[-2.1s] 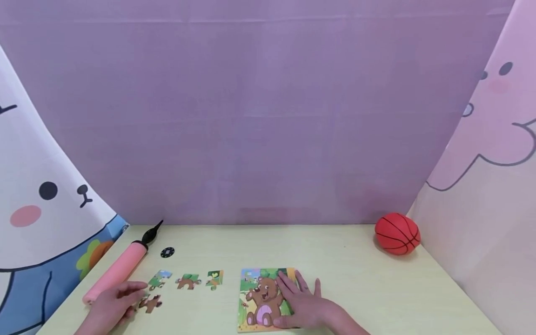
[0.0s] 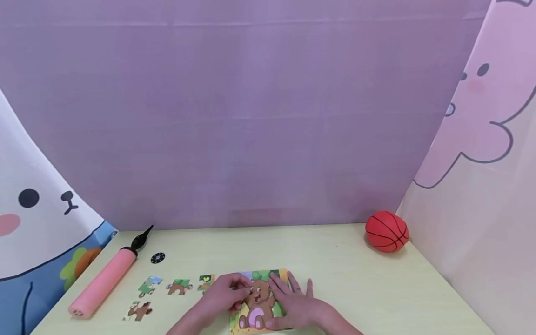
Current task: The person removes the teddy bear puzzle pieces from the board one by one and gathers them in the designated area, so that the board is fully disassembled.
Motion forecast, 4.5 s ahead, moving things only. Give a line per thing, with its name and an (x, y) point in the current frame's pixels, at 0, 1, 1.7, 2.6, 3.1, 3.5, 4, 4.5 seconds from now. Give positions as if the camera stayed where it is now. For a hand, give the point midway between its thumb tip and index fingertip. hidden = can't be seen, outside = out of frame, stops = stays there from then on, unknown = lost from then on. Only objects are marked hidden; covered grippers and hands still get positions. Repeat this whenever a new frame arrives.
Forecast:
brown bear-face puzzle piece: (260, 297) (260, 297) (261, 296) (262, 294) (262, 294) (262, 294) (259, 292) (236, 295)
left hand: (251, 290) (260, 292) (260, 291) (259, 291) (258, 290) (258, 288) (253, 285) (230, 287)

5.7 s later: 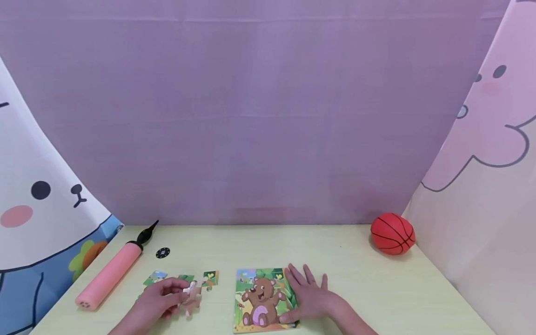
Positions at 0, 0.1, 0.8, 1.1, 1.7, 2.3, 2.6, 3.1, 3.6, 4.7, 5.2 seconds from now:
brown bear-face puzzle piece: (190, 299) (189, 299) (173, 308) stops
left hand: (188, 291) (186, 292) (171, 299) (171, 300) (170, 300) (181, 296) (195, 294) (223, 289) (249, 292) (267, 292) (272, 293)

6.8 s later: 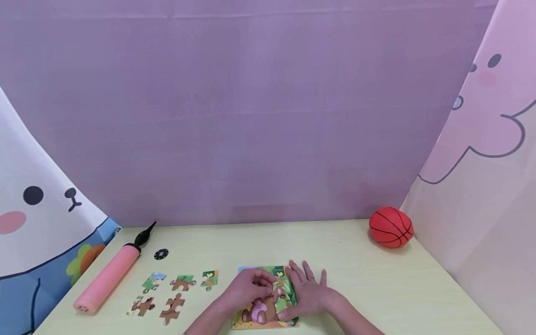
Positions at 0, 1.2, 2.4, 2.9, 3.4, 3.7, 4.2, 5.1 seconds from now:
green puzzle piece with bear paw: (281, 289) (269, 290) (225, 303) (214, 308) (207, 306) (206, 304) (205, 305) hidden
left hand: (273, 288) (261, 285) (222, 296) (208, 302) (201, 300) (198, 299) (199, 295) (228, 300)

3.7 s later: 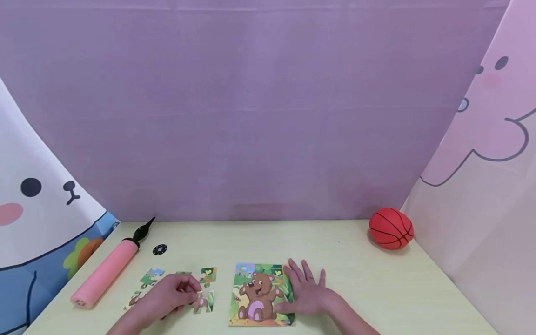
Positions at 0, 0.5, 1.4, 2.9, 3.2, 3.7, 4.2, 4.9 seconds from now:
yellow corner puzzle piece with bear foot: (240, 312) (240, 312) (240, 312) (240, 312) (242, 312) (241, 312) (237, 308) (215, 307)
left hand: (196, 297) (197, 292) (226, 298) (246, 302) (244, 299) (244, 299) (239, 294) (214, 294)

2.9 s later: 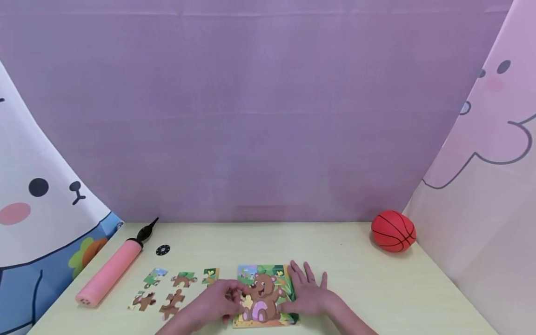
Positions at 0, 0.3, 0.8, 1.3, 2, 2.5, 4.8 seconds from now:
yellow corner puzzle piece with bear foot: (244, 314) (244, 313) (244, 313) (239, 308) (218, 308) (193, 311) (124, 324)
left hand: (248, 303) (247, 300) (246, 300) (241, 294) (217, 295) (192, 299) (127, 314)

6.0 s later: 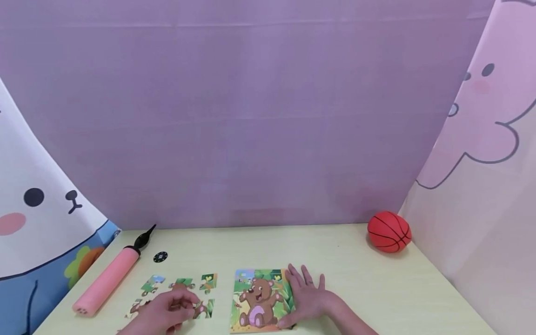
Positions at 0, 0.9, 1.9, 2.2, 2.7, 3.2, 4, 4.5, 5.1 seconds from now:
puzzle piece with pink bear belly: (260, 317) (260, 317) (261, 317) (261, 317) (261, 315) (260, 314) (243, 310) (225, 311) (204, 318)
left hand: (194, 309) (242, 306) (254, 315) (254, 315) (253, 313) (253, 312) (235, 303) (217, 306) (195, 313)

